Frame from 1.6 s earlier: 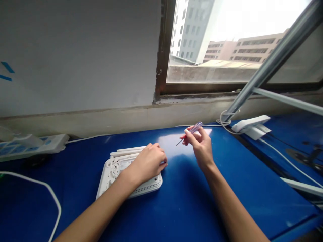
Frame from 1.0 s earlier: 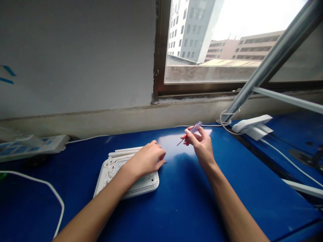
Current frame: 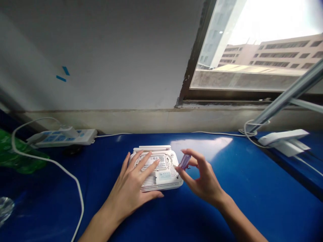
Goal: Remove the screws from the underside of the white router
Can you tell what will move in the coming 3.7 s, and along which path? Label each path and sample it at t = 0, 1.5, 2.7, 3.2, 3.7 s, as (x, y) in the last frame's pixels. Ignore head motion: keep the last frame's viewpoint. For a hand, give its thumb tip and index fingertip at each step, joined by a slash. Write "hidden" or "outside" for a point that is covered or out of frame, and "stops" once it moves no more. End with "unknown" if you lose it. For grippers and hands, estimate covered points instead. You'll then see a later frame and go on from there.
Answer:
left hand: (157, 192)/(160, 160) (153, 180)/(153, 155) stops
right hand: (178, 168)/(182, 151) (178, 165)/(167, 159) (175, 157)/(170, 152) (173, 160)/(180, 166) (179, 163)/(159, 151)

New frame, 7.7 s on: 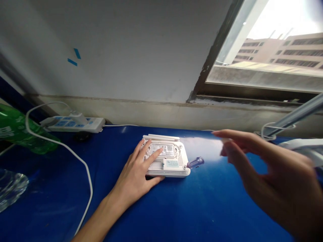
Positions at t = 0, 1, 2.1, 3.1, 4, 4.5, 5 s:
right hand: (227, 158)/(219, 143) (183, 156)/(183, 150) (188, 162)/(174, 148) (184, 161)/(180, 163) (187, 159)/(175, 153) (192, 162)/(174, 154) (189, 166)/(174, 151)

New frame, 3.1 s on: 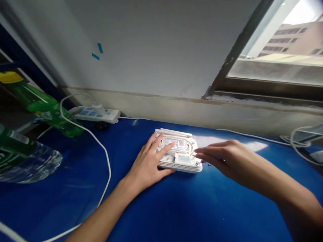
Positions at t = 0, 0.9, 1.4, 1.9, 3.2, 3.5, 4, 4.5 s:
small purple-handled screwdriver: (202, 161) (209, 159) (213, 159) (212, 159) (210, 157) (214, 156) (241, 153) (281, 151)
left hand: (171, 169)/(174, 143) (169, 167)/(175, 143) (170, 167)/(175, 143) (169, 167)/(175, 143) (173, 166)/(174, 143) (173, 166)/(175, 143) (202, 168)/(195, 147) (216, 163)/(214, 163)
right hand: (198, 156)/(193, 157) (201, 154)/(189, 147) (206, 158)/(188, 148) (202, 162)/(187, 145) (208, 161)/(191, 143) (212, 161)/(192, 136) (228, 158)/(211, 129) (269, 156)/(246, 131)

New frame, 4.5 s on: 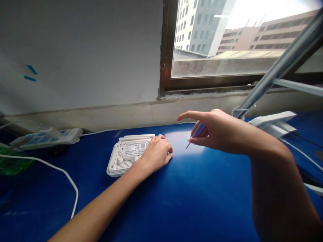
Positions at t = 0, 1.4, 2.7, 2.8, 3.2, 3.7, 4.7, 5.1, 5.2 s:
small purple-handled screwdriver: (196, 133) (182, 136) (107, 155) (108, 159) (105, 160) (102, 161) (97, 164) stops
left hand: (173, 155)/(172, 156) (153, 171)/(159, 145) (115, 183)/(116, 144) (115, 182)/(116, 145) (115, 181)/(108, 138) (111, 181)/(114, 145) (100, 163)/(102, 155) (98, 162)/(102, 152) (99, 162)/(99, 154)
right hand: (194, 139)/(178, 122) (177, 144)/(165, 126) (111, 158)/(92, 147) (108, 160)/(94, 152) (101, 160)/(101, 162) (106, 162)/(93, 161) (139, 173)/(136, 142) (139, 176)/(137, 146) (138, 177)/(137, 146)

